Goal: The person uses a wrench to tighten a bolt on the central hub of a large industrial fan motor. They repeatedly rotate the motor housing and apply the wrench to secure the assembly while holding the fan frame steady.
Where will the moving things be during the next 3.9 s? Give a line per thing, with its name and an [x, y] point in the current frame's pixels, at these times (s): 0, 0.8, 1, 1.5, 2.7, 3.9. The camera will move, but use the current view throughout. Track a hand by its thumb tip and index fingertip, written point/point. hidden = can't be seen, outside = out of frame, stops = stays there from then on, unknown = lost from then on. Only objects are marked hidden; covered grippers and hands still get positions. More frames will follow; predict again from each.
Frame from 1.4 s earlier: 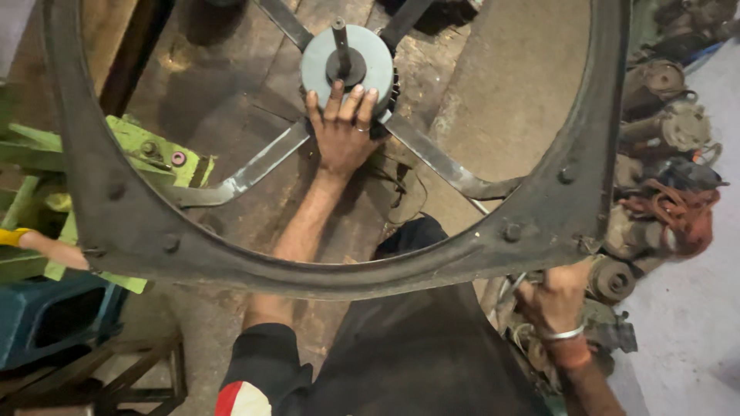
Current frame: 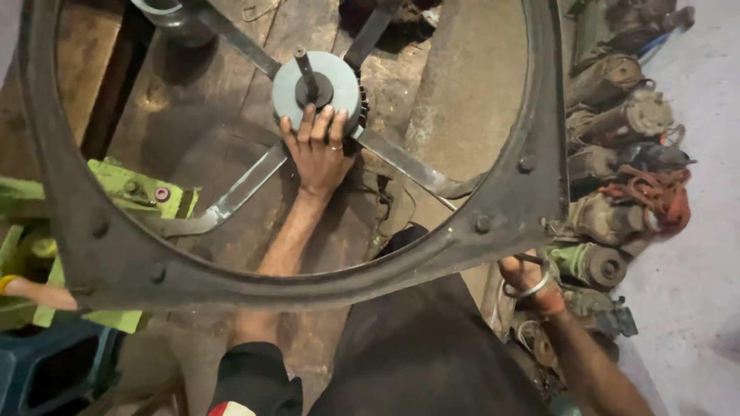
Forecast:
metal T-handle socket wrench: [451, 207] [484, 233] [475, 224] [438, 208] hidden [448, 200]
left hand: [359, 138]/[341, 112] [364, 138]/[342, 113] [375, 139]/[339, 115] [376, 137]/[330, 112] [348, 136]/[343, 118] [364, 138]/[331, 109]
right hand: [505, 272]/[500, 250] [520, 265]/[512, 253] [514, 271]/[505, 260] [469, 248]/[469, 247] [507, 252]/[508, 252] [477, 234]/[488, 218]

